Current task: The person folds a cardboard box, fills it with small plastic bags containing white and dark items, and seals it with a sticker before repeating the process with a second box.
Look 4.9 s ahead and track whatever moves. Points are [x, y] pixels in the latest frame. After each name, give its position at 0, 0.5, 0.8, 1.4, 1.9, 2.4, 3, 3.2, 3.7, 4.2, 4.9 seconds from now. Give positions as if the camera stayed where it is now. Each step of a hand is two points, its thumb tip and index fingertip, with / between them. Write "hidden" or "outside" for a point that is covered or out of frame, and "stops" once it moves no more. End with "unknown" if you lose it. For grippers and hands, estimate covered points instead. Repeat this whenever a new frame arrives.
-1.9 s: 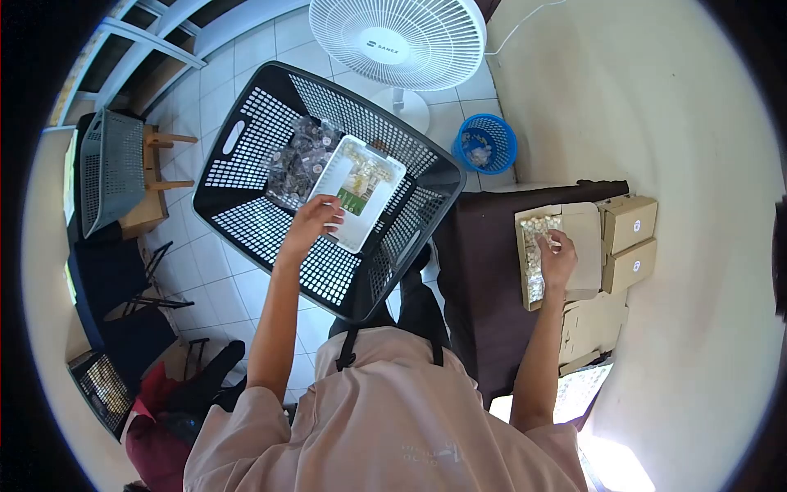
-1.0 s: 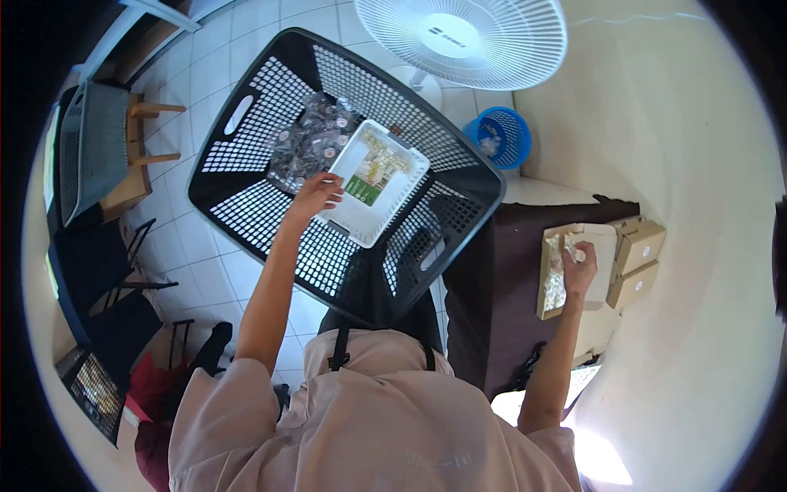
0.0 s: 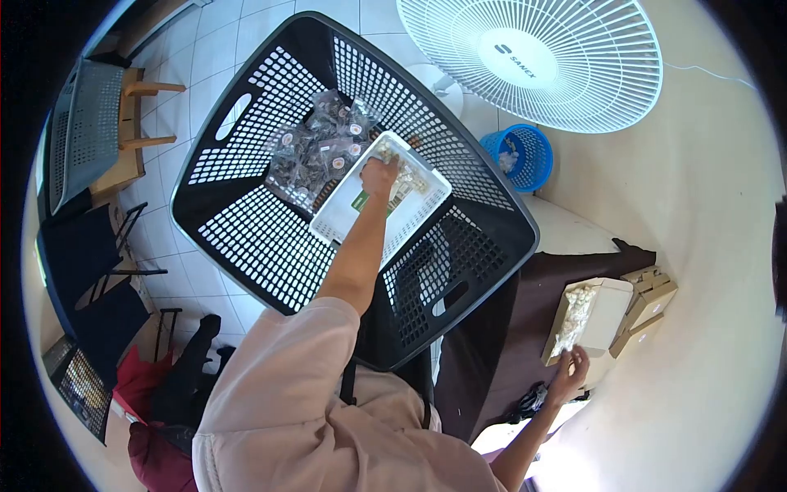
small bag of white pieces: [386, 161] [400, 200] [484, 361] [553, 384] [578, 326] stops
small bag of white pieces: hidden hidden hidden hidden hidden hidden [390, 173] [388, 177] [479, 378] [554, 441] [582, 439]
left hand: [394, 160]/[377, 165] [408, 214]/[395, 198] [479, 371]/[485, 350] [550, 391]/[553, 378] [520, 356]/[520, 346] [388, 245]/[390, 238] [379, 171]/[391, 152] [379, 176]/[376, 158] [450, 322]/[453, 299] [503, 384]/[506, 376] [543, 401]/[550, 388]
right hand: [569, 352]/[580, 348] [530, 348]/[538, 337] [488, 369]/[500, 343] [555, 390]/[559, 378] [582, 327]/[587, 323] [584, 324]/[587, 317] [547, 381]/[548, 379] [542, 383]/[543, 380] [474, 345]/[482, 327] [517, 387]/[517, 376] [547, 406]/[551, 396]

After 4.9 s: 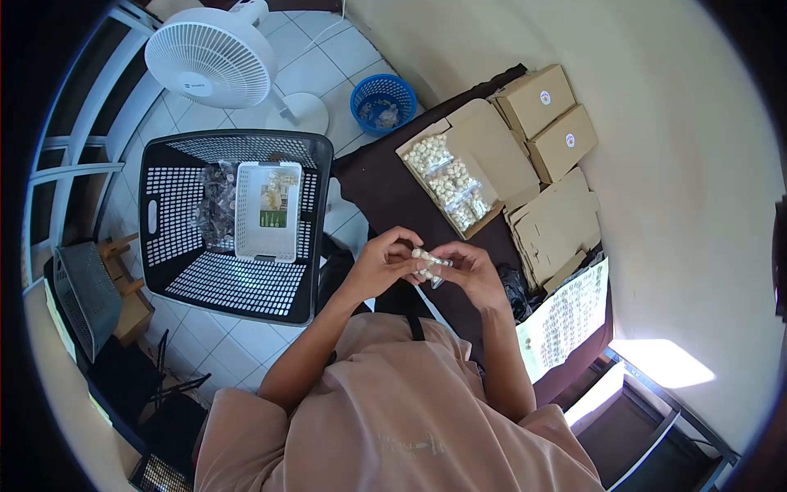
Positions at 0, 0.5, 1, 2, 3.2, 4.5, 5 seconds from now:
cardboard box of bagged items: [466, 167] [466, 167] [472, 171] [456, 184] [448, 198] [432, 194] [433, 192]
small bag of white pieces: [429, 266] [480, 213] [496, 213] [496, 213] [496, 213] hidden hidden
left hand: [421, 263]/[421, 246] [391, 223]/[390, 217] [418, 139]/[417, 126] [419, 154]/[420, 149] [411, 170]/[415, 153] [394, 203]/[411, 176] [418, 203]/[415, 171]
right hand: [435, 268]/[433, 254] [478, 212]/[485, 207] [510, 197]/[511, 198] [504, 189]/[501, 193] [486, 222]/[499, 203] [429, 229]/[442, 210] [430, 223]/[441, 208]

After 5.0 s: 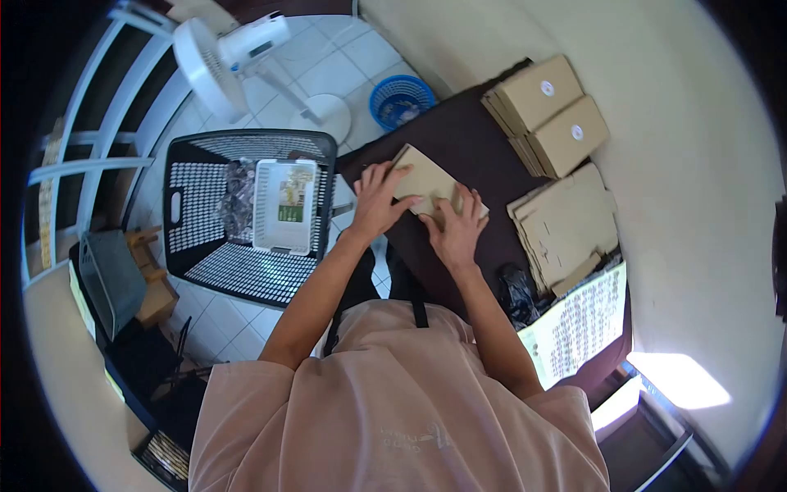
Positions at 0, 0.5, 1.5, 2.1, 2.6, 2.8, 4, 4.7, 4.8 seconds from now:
cardboard box of bagged items: [430, 187] [443, 196] [436, 197] [436, 197] [436, 197] [436, 197] [436, 197] [442, 190] [461, 179]
round white sticker: hidden hidden [565, 312] [578, 291] [440, 192] [437, 191] [439, 192] [607, 104] [607, 104]
left hand: [413, 198]/[410, 167] [450, 220]/[452, 181] unknown
right hand: [426, 218]/[438, 203] [452, 230]/[456, 225] [565, 313]/[565, 315] [577, 289]/[578, 295] [441, 190]/[449, 188] [438, 187]/[447, 185] [443, 190]/[454, 184] [463, 241]/[481, 200] [476, 238]/[502, 199]

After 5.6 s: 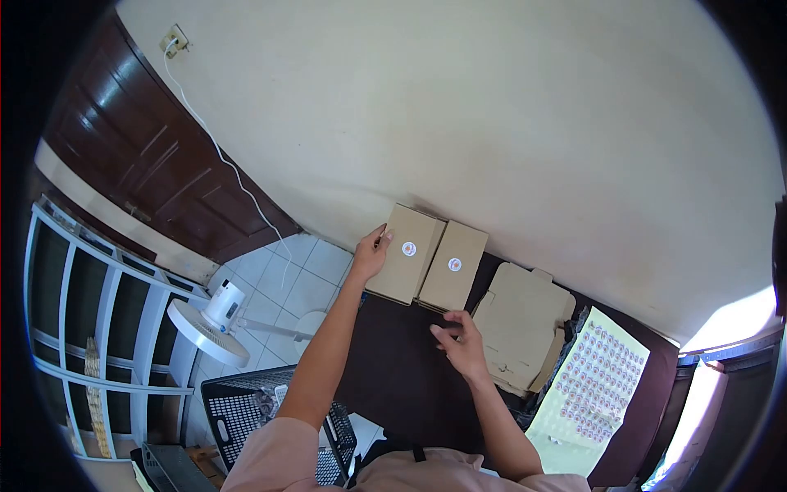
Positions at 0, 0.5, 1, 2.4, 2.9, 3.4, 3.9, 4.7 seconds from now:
cardboard box of bagged items: [405, 253] [422, 248] stops
left hand: [388, 235]/[387, 229] [413, 231]/[409, 220] [485, 306]/[485, 275] [413, 261]/[395, 240] [408, 257]/[393, 242] [404, 256]/[394, 243] [397, 247]/[395, 239] [400, 240]/[395, 239]
right hand: [433, 328]/[445, 318] [540, 342]/[549, 343] [553, 348]/[562, 346] [433, 267]/[446, 256] [424, 271]/[435, 254] stops

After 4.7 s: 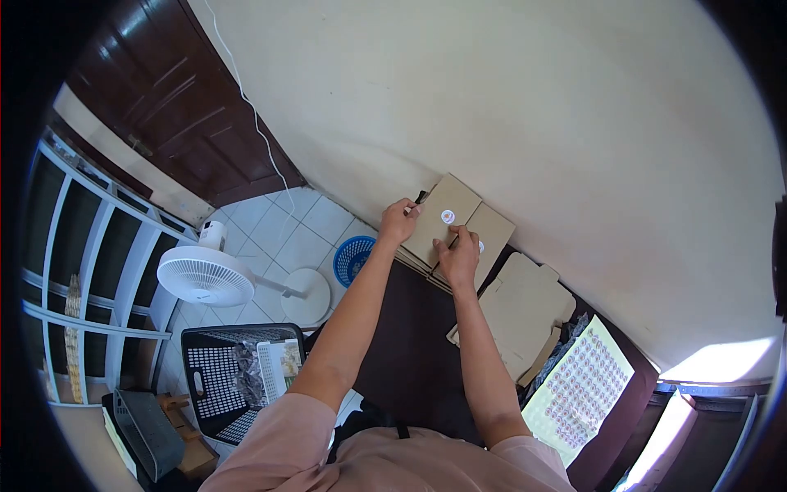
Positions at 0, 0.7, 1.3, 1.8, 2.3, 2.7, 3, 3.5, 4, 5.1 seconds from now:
cardboard box of bagged items: [443, 218] [447, 215] [436, 233] [438, 243] [436, 243] [446, 235] [437, 220] stops
foldable cardboard box blank: [520, 315] [520, 315] [520, 315] [520, 315] [520, 315] [520, 315] [520, 315] [514, 319] [523, 321] [508, 332]
left hand: [420, 208]/[414, 207] [432, 204]/[423, 209] [428, 200]/[412, 223] [442, 195]/[423, 213] [438, 185]/[419, 206] [455, 181]/[432, 202] [450, 174]/[422, 190] [449, 181]/[428, 186] [428, 210]/[420, 205] [347, 440]/[352, 375]
right hand: [439, 242]/[454, 229] [443, 243]/[465, 228] [436, 248]/[445, 240] [442, 241]/[449, 239] [438, 244]/[453, 241] [449, 233]/[458, 235] [509, 269]/[510, 271] [539, 357]/[552, 360] [565, 351]/[565, 356] [585, 396]/[588, 390]

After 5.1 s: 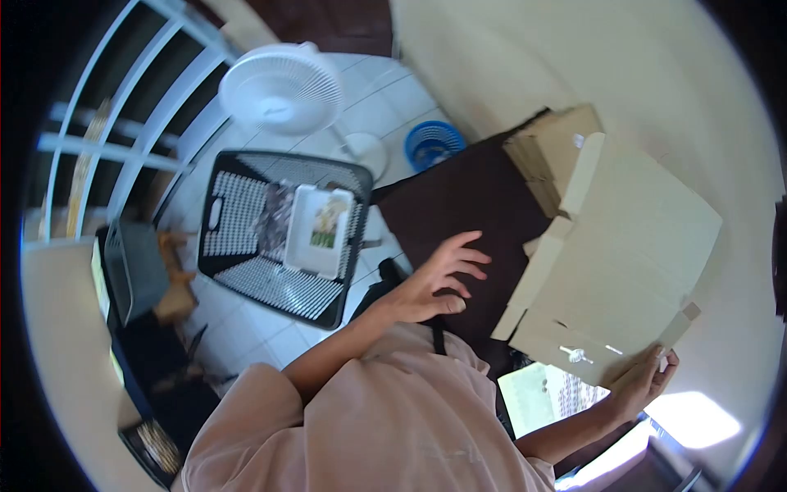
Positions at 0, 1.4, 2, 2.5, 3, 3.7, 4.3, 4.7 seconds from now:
foldable cardboard box blank: [617, 262] [441, 235] [444, 234] [445, 234] [445, 229] [450, 224] [450, 227] [492, 202]
left hand: [464, 308]/[475, 234] [404, 277]/[410, 268] [407, 272]/[406, 267] [409, 271]/[406, 266] [419, 270]/[411, 262] [421, 272]/[415, 265] [417, 278]/[415, 266] [439, 237]/[443, 224]
right hand: [661, 348]/[663, 345] [479, 275]/[479, 269] [476, 279]/[475, 274] [465, 295]/[469, 278] [465, 281]/[478, 267] [469, 276]/[472, 269] [499, 215]/[508, 212] [537, 222]/[542, 223]

